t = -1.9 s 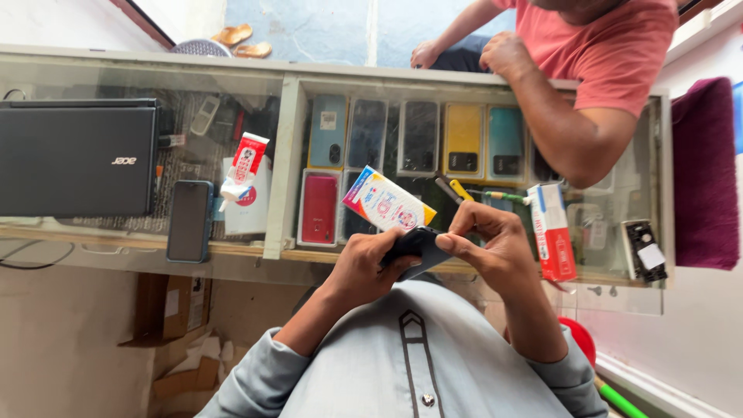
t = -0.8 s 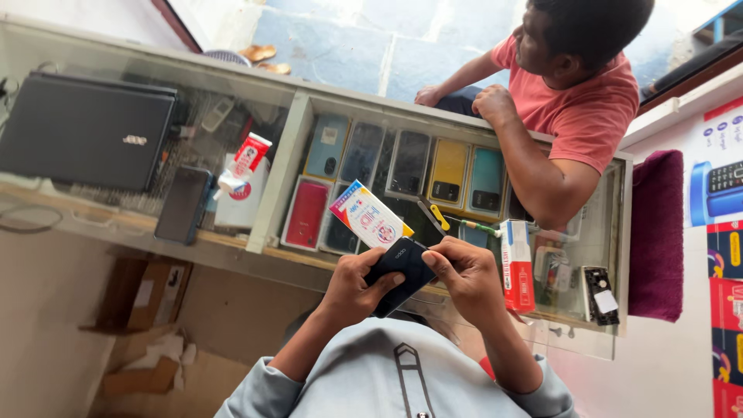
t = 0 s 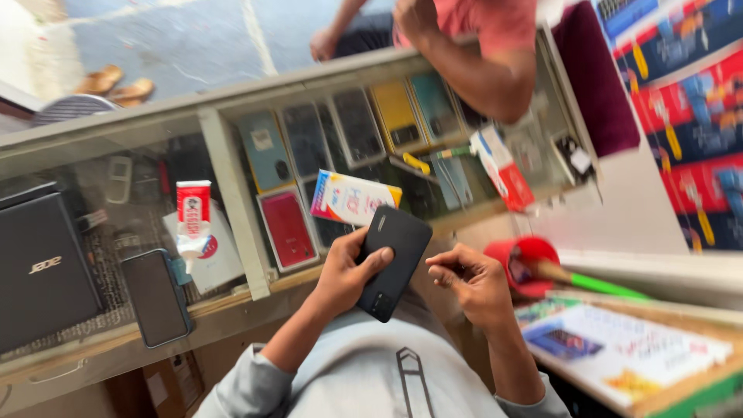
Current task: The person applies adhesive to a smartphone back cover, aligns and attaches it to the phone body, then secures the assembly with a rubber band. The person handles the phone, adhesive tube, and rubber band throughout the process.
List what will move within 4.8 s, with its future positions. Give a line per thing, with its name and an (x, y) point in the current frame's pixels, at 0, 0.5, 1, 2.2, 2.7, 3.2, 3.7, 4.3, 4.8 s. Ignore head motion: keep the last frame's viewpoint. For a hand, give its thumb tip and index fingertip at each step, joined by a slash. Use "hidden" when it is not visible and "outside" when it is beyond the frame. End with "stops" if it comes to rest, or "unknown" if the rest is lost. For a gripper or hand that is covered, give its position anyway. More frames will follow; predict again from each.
black smartphone: (391, 262) (445, 377) outside outside outside outside outside outside outside
left hand: (392, 251)/(396, 244) (460, 346)/(466, 361) outside outside outside outside outside outside outside
right hand: (434, 269)/(432, 263) (503, 357)/(491, 326) outside outside outside outside outside outside outside

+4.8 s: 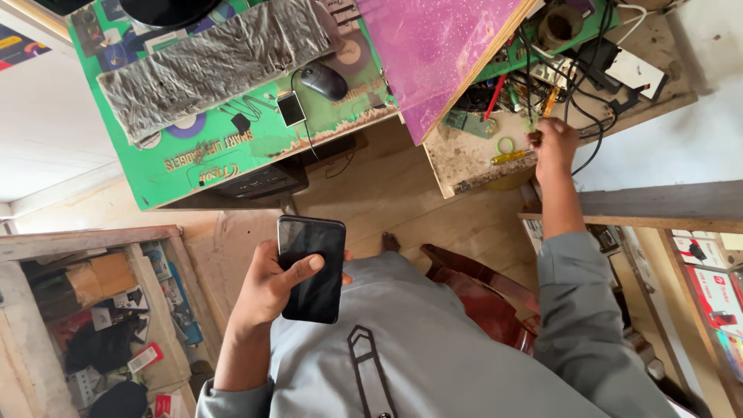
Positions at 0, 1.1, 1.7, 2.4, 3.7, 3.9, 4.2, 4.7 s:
black smartphone: (311, 268) (266, 316) outside outside outside outside outside outside
green rubber band: hidden hidden (341, 285) outside hidden hidden outside hidden
green rubber band: hidden hidden (340, 286) outside hidden hidden hidden outside
green rubber band: hidden hidden (338, 289) outside hidden hidden outside outside
left hand: (321, 260)/(332, 244) (272, 305)/(283, 283) outside outside outside outside outside outside
right hand: (537, 124)/(535, 122) (490, 136)/(496, 134) (337, 279)/(335, 278) outside outside outside outside outside

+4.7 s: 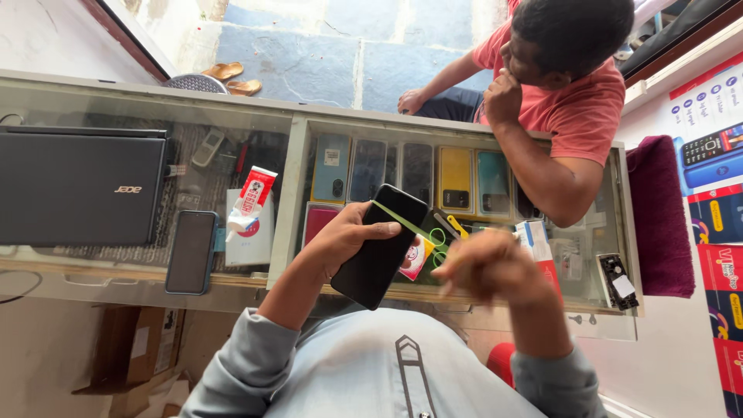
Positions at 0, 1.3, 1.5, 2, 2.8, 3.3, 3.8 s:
black smartphone: (380, 246) (389, 266) (391, 268) (393, 274) (383, 278) (394, 275) (409, 247)
green rubber band: (404, 222) (407, 234) (416, 240) (409, 242) (393, 253) (406, 250) (425, 219)
green rubber band: (439, 258) hidden hidden hidden (444, 241) (432, 268) (416, 266)
left hand: (400, 227)/(409, 221) (408, 247)/(415, 210) (411, 249)/(415, 209) (397, 277)/(404, 266) (386, 294)/(386, 275) (387, 293)/(394, 279) (409, 263)/(411, 243)
right hand: (485, 277)/(449, 268) (428, 249)/(427, 214) (429, 262)/(430, 216) (432, 256)/(430, 223) (445, 249)/(446, 249) (443, 251)/(437, 269) (477, 315)/(456, 307)

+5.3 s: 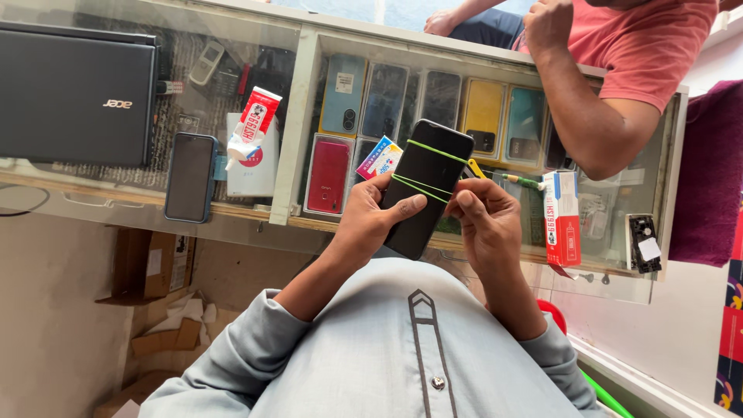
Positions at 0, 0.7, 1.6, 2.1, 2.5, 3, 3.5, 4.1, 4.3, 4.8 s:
black smartphone: (425, 188) (420, 195) (421, 231) (381, 225) (352, 209) (387, 223) (398, 221) (407, 199) (407, 189) (439, 216)
green rubber band: (438, 152) (433, 153) (378, 240) (354, 254) (337, 247) (360, 259) (371, 256) (377, 238) (392, 235) hidden
green rubber band: (423, 188) (418, 190) (416, 233) (376, 238) (351, 222) (377, 238) (390, 236) (399, 212) (404, 204) hidden
green rubber band: (459, 175) (459, 175) (459, 175) (459, 175) (459, 175) hidden hidden (453, 179) (474, 167) (442, 212)
left hand: (423, 200)/(426, 182) (417, 199)/(423, 188) (350, 211)/(404, 219) (392, 213)/(388, 210) (351, 184)/(355, 174) (390, 196)/(397, 187) (401, 193)/(414, 187) (419, 170)/(427, 164) (411, 155)/(417, 145) (427, 221)/(426, 215)
right hand: (464, 198)/(456, 191) (444, 198)/(447, 199) (463, 209)/(461, 207) (448, 190)/(442, 190) (454, 192)/(456, 183) (447, 182)/(446, 185) (447, 184)/(436, 196) (522, 216)/(495, 220) (616, 234)/(571, 163) (453, 227)/(444, 207)

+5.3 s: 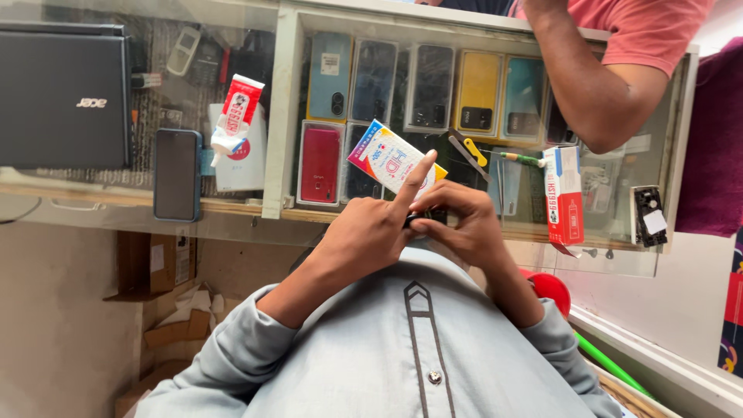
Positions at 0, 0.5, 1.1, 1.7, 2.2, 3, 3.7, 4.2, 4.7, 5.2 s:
black smartphone: (423, 218) (410, 244) (412, 240) (422, 230) (418, 233) (445, 240) (466, 223) (411, 172) (416, 164) (397, 160)
green rubber band: (429, 223) (426, 246) (429, 242) (438, 230) (434, 236) (464, 241) (489, 221) (441, 172) (437, 167) (434, 164)
left hand: (415, 231)/(416, 149) (409, 247)/(413, 174) (418, 244)/(425, 193) (422, 244)/(428, 172) (418, 242)/(421, 160) (448, 248)/(458, 182) (469, 232)/(474, 177) (421, 175)/(414, 158) (427, 167)/(422, 146) (356, 143)/(355, 137)
right hand: (420, 224)/(422, 208) (426, 230)/(424, 217) (430, 230)/(429, 218) (573, 176)/(530, 137) (436, 225)/(433, 218) (473, 233)/(474, 227) (511, 201)/(480, 194) (471, 198)/(462, 198) (468, 198)/(466, 198) (468, 173)/(471, 170)

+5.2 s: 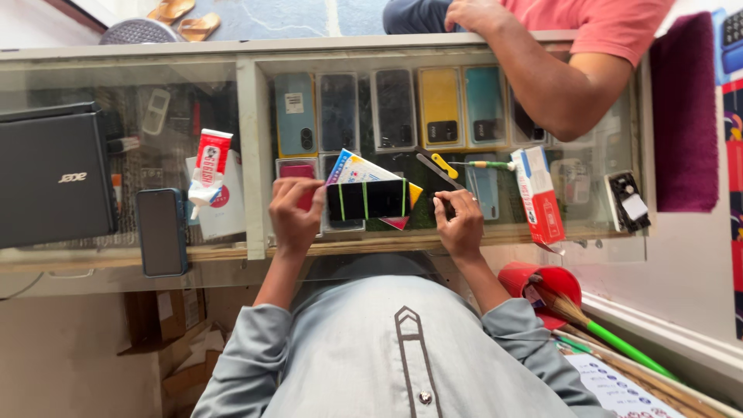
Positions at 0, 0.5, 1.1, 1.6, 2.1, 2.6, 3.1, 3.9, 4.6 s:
left hand: (323, 190)/(321, 185) (308, 205)/(309, 198) (312, 211)/(311, 204) (308, 211)/(308, 208) (306, 213)/(306, 211) (307, 213)/(308, 211) (308, 214)/(309, 212) (308, 216)/(308, 213) (299, 216)/(302, 215)
right hand: (439, 199)/(440, 196) (431, 189)/(435, 188) (386, 142)/(390, 143) (404, 156)/(410, 154) (403, 142)/(409, 143) (402, 145)/(405, 146) (389, 137)/(392, 136) (495, 111)/(500, 114) (482, 270)/(485, 282)

